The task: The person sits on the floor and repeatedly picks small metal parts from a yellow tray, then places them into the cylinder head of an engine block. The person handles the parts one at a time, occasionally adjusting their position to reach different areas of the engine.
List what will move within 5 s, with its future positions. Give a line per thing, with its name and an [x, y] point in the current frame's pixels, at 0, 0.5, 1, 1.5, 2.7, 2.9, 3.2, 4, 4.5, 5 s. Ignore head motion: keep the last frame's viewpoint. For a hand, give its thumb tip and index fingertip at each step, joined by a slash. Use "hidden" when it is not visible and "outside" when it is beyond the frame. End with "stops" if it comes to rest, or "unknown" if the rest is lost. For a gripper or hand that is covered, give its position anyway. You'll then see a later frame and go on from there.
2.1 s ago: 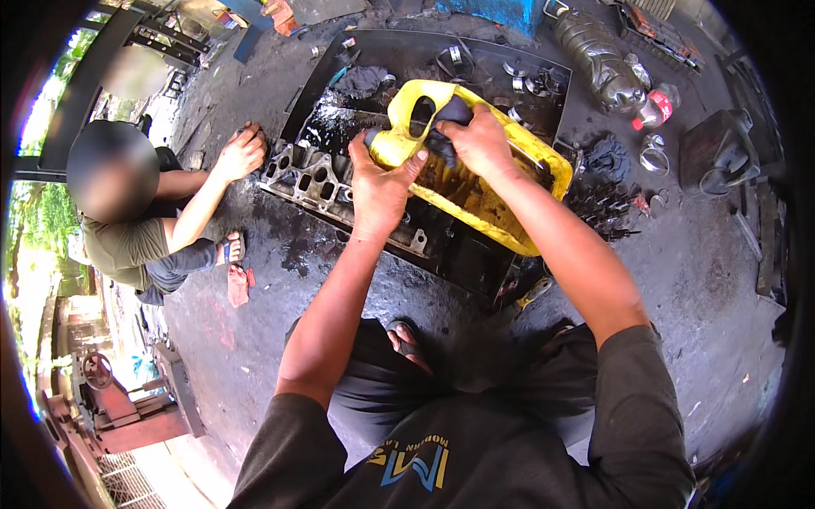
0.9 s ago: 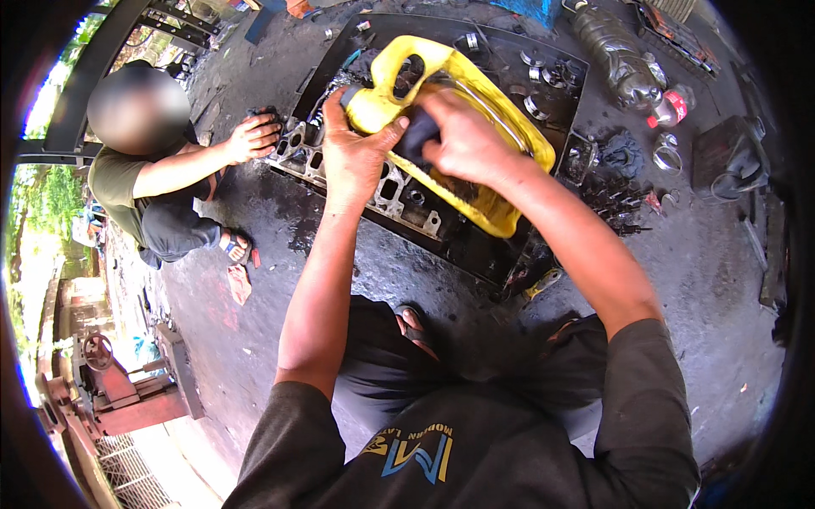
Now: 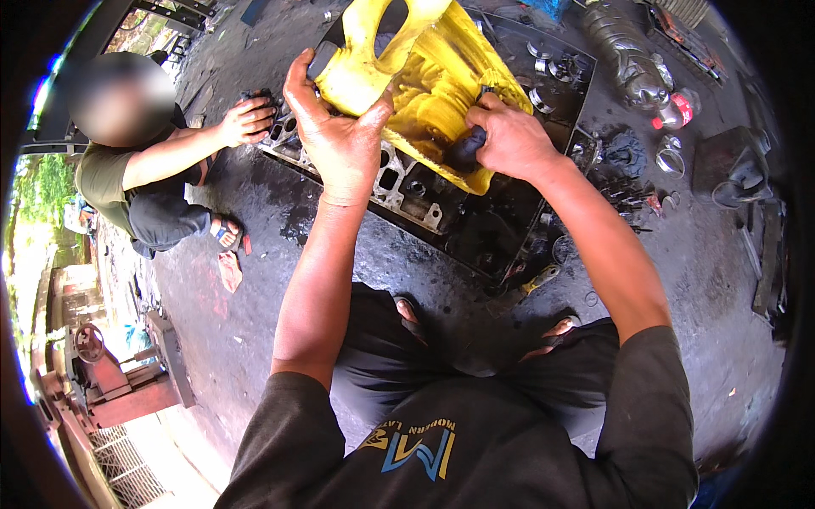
yellow cut-open plastic jug: [420, 87] [367, 94] [294, 151] [276, 214] [299, 170] [325, 125] [259, 123] [334, 110] [666, 86] [675, 272]
dark gray rag: [467, 146] [424, 134] [390, 164] [304, 192] hidden hidden [512, 161] [510, 200] stops
left hand: [386, 94]/[310, 57] [340, 100]/[257, 84] [288, 191]/[277, 199] [316, 229]/[307, 228] [413, 266]/[383, 225] [407, 248]/[368, 210] [281, 205]/[268, 187] [308, 201]/[294, 179] [179, 228]/[188, 199] [186, 310]/[186, 307]
right hand: [490, 143]/[476, 119] [440, 128]/[443, 106] [404, 165]/[391, 141] [310, 199]/[292, 178] [430, 140]/[401, 144] [475, 134]/[452, 127] [512, 155]/[511, 147] [473, 126]/[446, 146] [689, 87]/[678, 83] [679, 296]/[680, 293]

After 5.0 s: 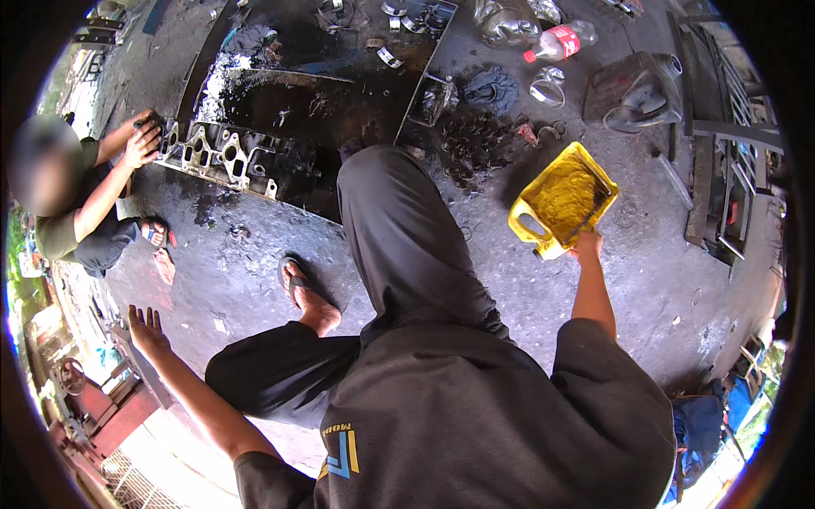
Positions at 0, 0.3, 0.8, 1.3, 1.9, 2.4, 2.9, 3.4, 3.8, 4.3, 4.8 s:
yellow cut-open plastic jug: [563, 201] [554, 186] stops
handful of dark oily bolts: hidden hidden hidden [492, 140] [567, 171] [569, 169] [571, 173] [571, 173] hidden hidden hidden
handful of dark oily bolts: hidden hidden hidden hidden hidden hidden hidden [504, 127] [564, 170] [557, 173] [568, 172]
right hand: [581, 226]/[583, 222] [557, 190]/[569, 177] [504, 156]/[503, 143] [492, 148]/[493, 143] [575, 165]/[576, 161] [586, 173]/[587, 166] [498, 133]/[500, 117] [514, 130]/[509, 124] [576, 162]/[576, 160] [556, 151]/[559, 138] [489, 114]/[491, 112]

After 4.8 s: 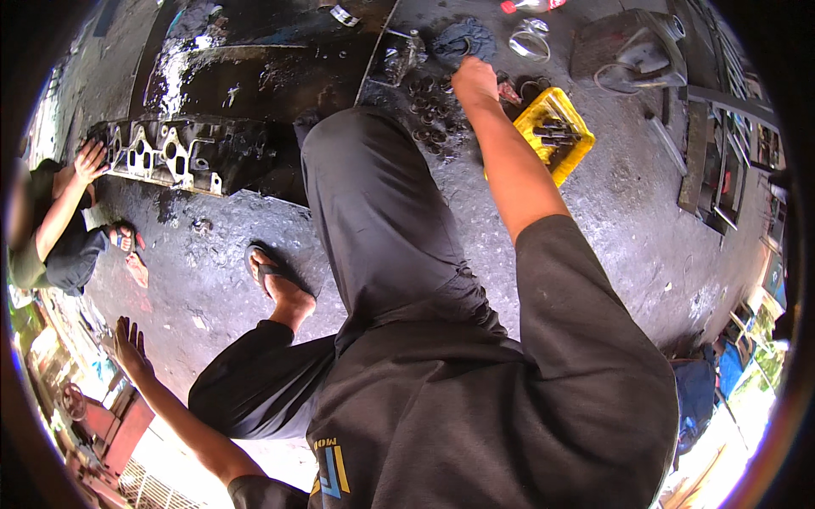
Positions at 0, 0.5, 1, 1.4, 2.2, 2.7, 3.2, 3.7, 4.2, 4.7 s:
handful of dark oily bolts: [456, 79] [548, 135] [546, 146] [552, 143] [552, 143] hidden hidden hidden hidden hidden
handful of dark oily bolts: hidden hidden hidden hidden [437, 115] [460, 126] [537, 153] [538, 156] [540, 156] hidden
handful of dark oily bolts: hidden hidden hidden hidden hidden hidden [433, 135] [433, 135] [433, 136] [518, 145]
left hand: [114, 324]/[119, 315] [113, 308]/[117, 297] [114, 307]/[118, 298] [121, 322]/[124, 313] [118, 315]/[121, 305] [116, 306]/[120, 296] [117, 300]/[120, 289] [120, 303]/[123, 293] [121, 312]/[124, 302] [119, 301]/[123, 292]
right hand: [463, 69]/[465, 68] [563, 131]/[562, 126] [560, 151]/[560, 144] [494, 135]/[486, 110] [448, 120]/[449, 113] [478, 120]/[476, 116] [551, 153]/[551, 148] [551, 157]/[553, 147] [441, 140]/[447, 137] [539, 143]/[540, 137]

